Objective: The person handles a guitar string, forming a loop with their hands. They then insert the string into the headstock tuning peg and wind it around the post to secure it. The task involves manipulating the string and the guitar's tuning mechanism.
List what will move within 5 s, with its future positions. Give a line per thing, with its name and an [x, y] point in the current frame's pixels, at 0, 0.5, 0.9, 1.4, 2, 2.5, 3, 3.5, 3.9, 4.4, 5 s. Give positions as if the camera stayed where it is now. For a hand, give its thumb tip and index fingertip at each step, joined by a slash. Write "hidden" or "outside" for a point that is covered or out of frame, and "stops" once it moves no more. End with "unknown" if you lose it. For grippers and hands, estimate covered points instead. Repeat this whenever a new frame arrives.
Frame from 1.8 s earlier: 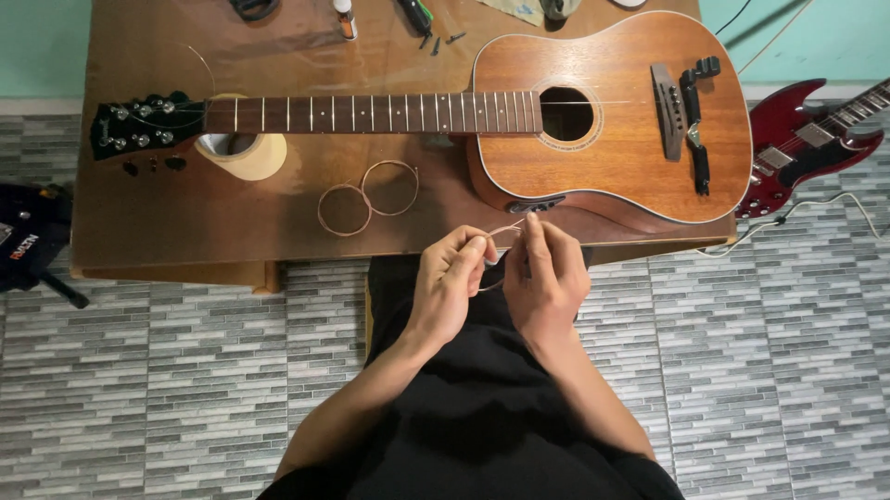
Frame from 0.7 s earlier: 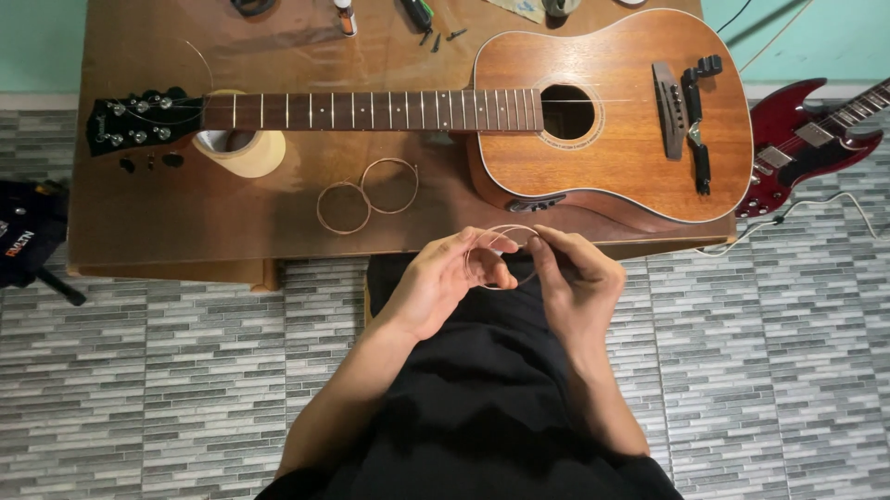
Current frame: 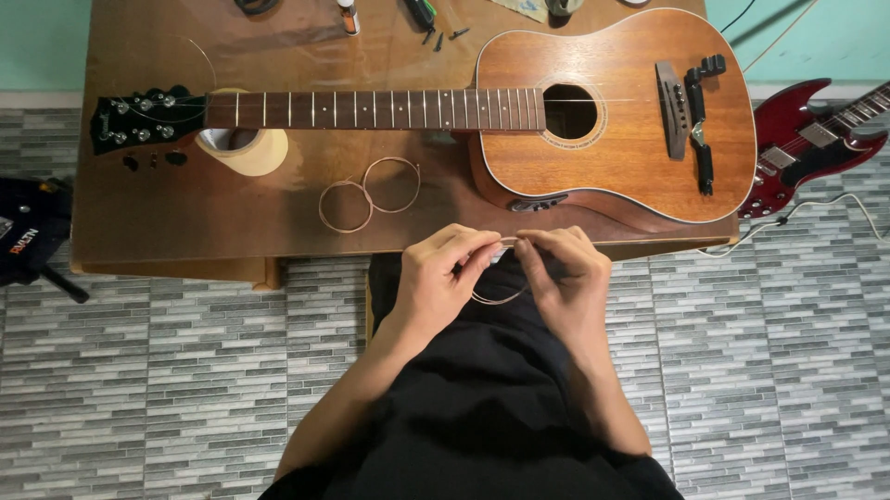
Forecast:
left hand: [497, 249]/[504, 238] [507, 242]/[516, 232] [487, 229]/[499, 228] [496, 239]/[505, 236] [495, 231]/[497, 253] [485, 227]/[495, 252] [494, 226]/[503, 259] [493, 240]/[503, 271] [492, 242]/[494, 282] [494, 244]/[489, 281] [498, 238]/[505, 276]
right hand: [518, 241]/[517, 232] [512, 248]/[509, 242] [504, 274]/[520, 237] [502, 257]/[505, 246] [523, 224]/[517, 232] [527, 235]/[531, 238] [519, 241]/[513, 235] [511, 249]/[507, 245] [506, 259]/[499, 242] [501, 266]/[523, 218] [521, 235]/[514, 233]

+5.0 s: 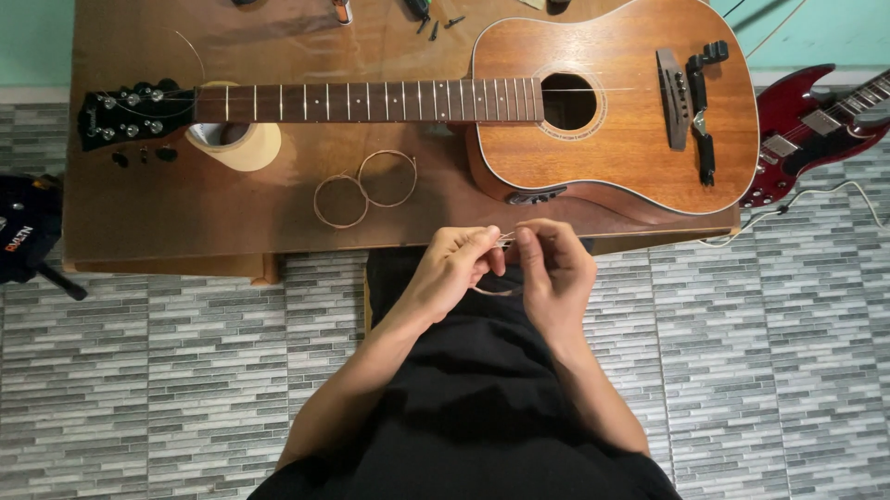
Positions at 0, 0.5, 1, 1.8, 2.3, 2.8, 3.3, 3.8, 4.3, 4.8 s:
left hand: [497, 232]/[505, 271] [506, 237]/[520, 223] [501, 235]/[509, 245] [492, 240]/[498, 262] [487, 236]/[510, 248] [489, 243]/[503, 263] [502, 284]/[503, 262] [509, 251]/[516, 227] [476, 254]/[497, 249] [469, 246]/[486, 246]
right hand: [521, 229]/[514, 227] [531, 221]/[527, 218] [502, 279]/[510, 268] [507, 262]/[499, 251] [532, 238]/[524, 238] [527, 250]/[522, 251] [508, 264]/[504, 265] [524, 247]/[520, 244] [517, 251]/[515, 252] [508, 244]/[502, 241]

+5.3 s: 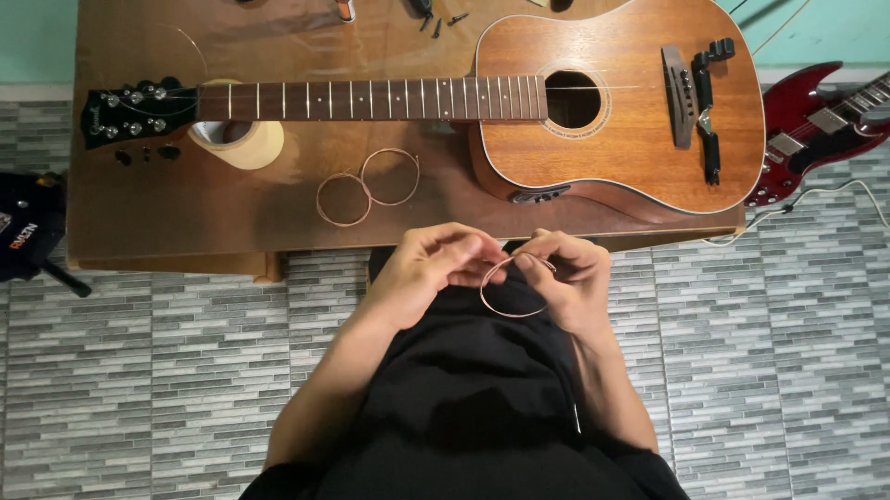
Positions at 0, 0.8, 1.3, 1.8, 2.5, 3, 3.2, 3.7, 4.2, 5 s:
coiled bronze guitar string: [516, 286] [509, 284] [507, 284] [512, 300] [509, 336] [499, 347] [505, 342] [507, 304] [510, 321] [505, 297]
left hand: [482, 239]/[499, 246] [486, 257]/[518, 245] [499, 276]/[499, 260] [481, 261]/[499, 258] [500, 318]/[508, 325] [489, 338]/[492, 337] [493, 330]/[495, 336] [499, 295]/[498, 291] [499, 300]/[512, 310] [499, 296]/[505, 292]
right hand: [512, 256]/[515, 265] [506, 256]/[504, 262] [512, 256]/[509, 262] [520, 267]/[517, 272] [511, 315]/[508, 318] [497, 330]/[492, 332] [502, 327]/[501, 326] [508, 286]/[505, 287] [517, 303]/[514, 303] [507, 299]/[504, 300]

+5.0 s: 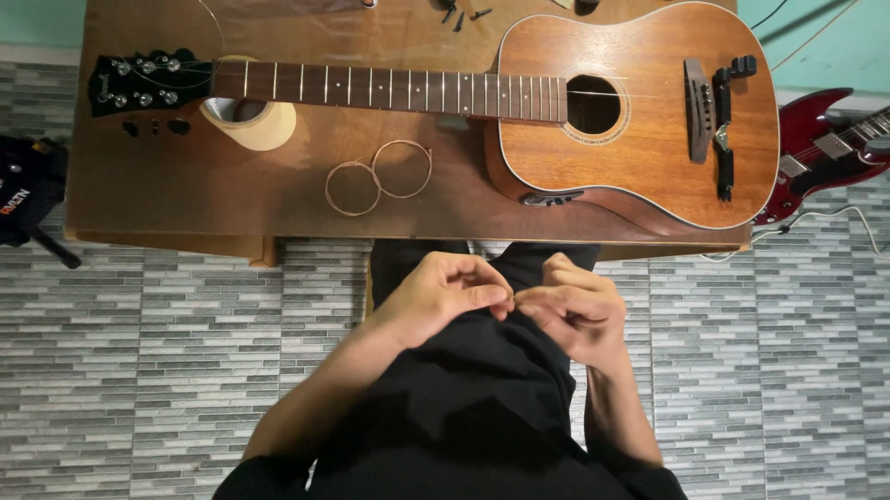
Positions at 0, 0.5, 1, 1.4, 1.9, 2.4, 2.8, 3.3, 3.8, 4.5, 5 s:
coiled bronze guitar string: [513, 299] [518, 285] [510, 295] [505, 318] [509, 295] [505, 287] [497, 290] [501, 307] [497, 306] [489, 295] [495, 291]
left hand: [507, 297]/[513, 293] [515, 293]/[521, 296] [501, 292]/[512, 295] [495, 311]/[509, 318] [504, 305]/[508, 295] [498, 286]/[501, 288] [492, 282]/[496, 288] [495, 307]/[501, 316] [494, 321]/[497, 325] [479, 298]/[468, 310] [489, 298]/[490, 294]
right hand: [516, 301]/[514, 302] [518, 288]/[513, 288] [512, 290]/[511, 292] [516, 305]/[511, 307] [512, 291]/[511, 289] [505, 289]/[510, 294] [496, 283]/[498, 287] [500, 311]/[508, 313] [494, 320]/[506, 326] [488, 299]/[496, 310] [495, 295]/[502, 304]

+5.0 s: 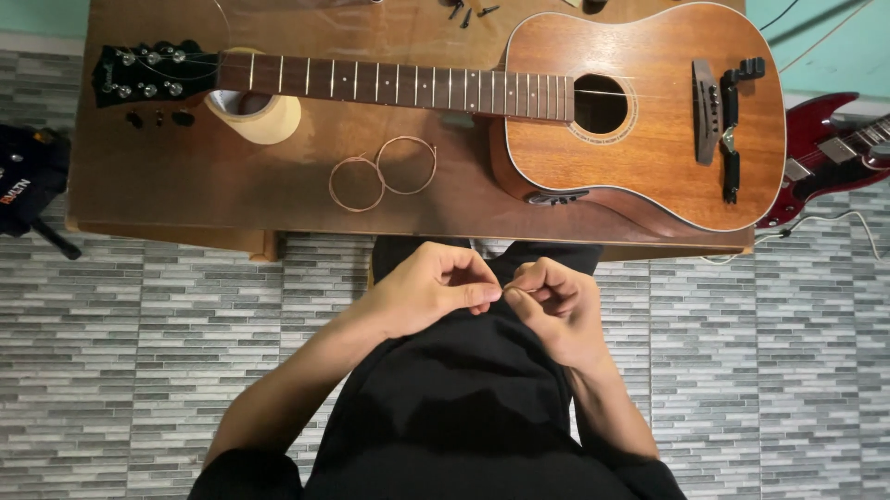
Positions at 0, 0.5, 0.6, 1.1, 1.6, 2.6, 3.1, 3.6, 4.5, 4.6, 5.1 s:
coiled bronze guitar string: [503, 289] [473, 252] [463, 245] [411, 184] [364, 116] [354, 121] stops
long thin guitar string: [444, 81] [444, 81] [444, 81] [444, 81] [444, 81] [444, 81] [444, 81] [444, 81] [357, 80] [319, 78] [248, 66]
left hand: [497, 295]/[498, 292] [444, 231]/[450, 232] [434, 223]/[439, 225] [379, 232]/[386, 227] [394, 259]/[400, 257] [145, 52]/[157, 38] unknown
right hand: [503, 292]/[510, 302] [506, 245]/[500, 215] [495, 246]/[487, 237] [439, 186]/[436, 189] [396, 121]/[399, 115] [718, 155]/[721, 133] [711, 116]/[720, 104] [677, 99]/[673, 98] [381, 78]/[375, 75] [336, 77]/[332, 73] [253, 72]/[246, 77]

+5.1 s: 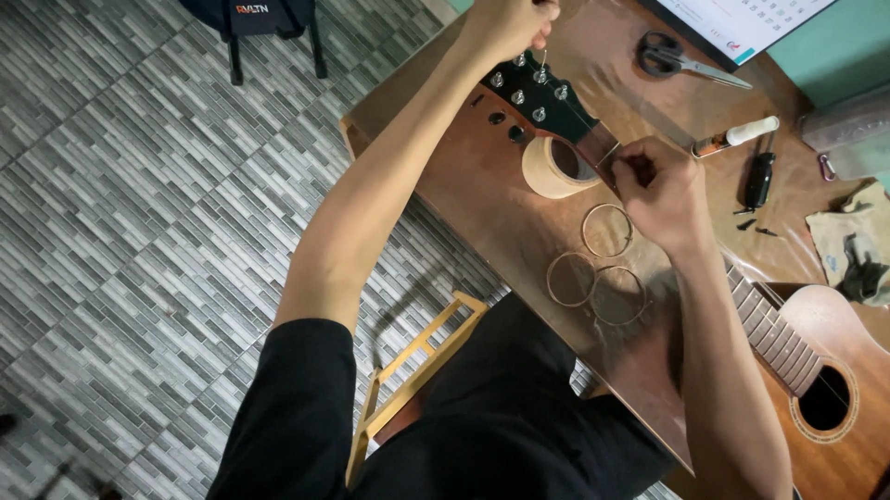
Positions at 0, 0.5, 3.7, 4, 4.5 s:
long thin guitar string: [616, 154] [597, 122] [548, 63] stops
left hand: [552, 3]/[552, 10] [555, 43]/[548, 28] [529, 43]/[526, 47] [541, 35]/[535, 39] [531, 44]/[527, 49]
right hand: [624, 168]/[613, 165] [605, 129]/[598, 134] [561, 62]/[550, 63] [559, 67]/[551, 71] [554, 68]/[549, 67]

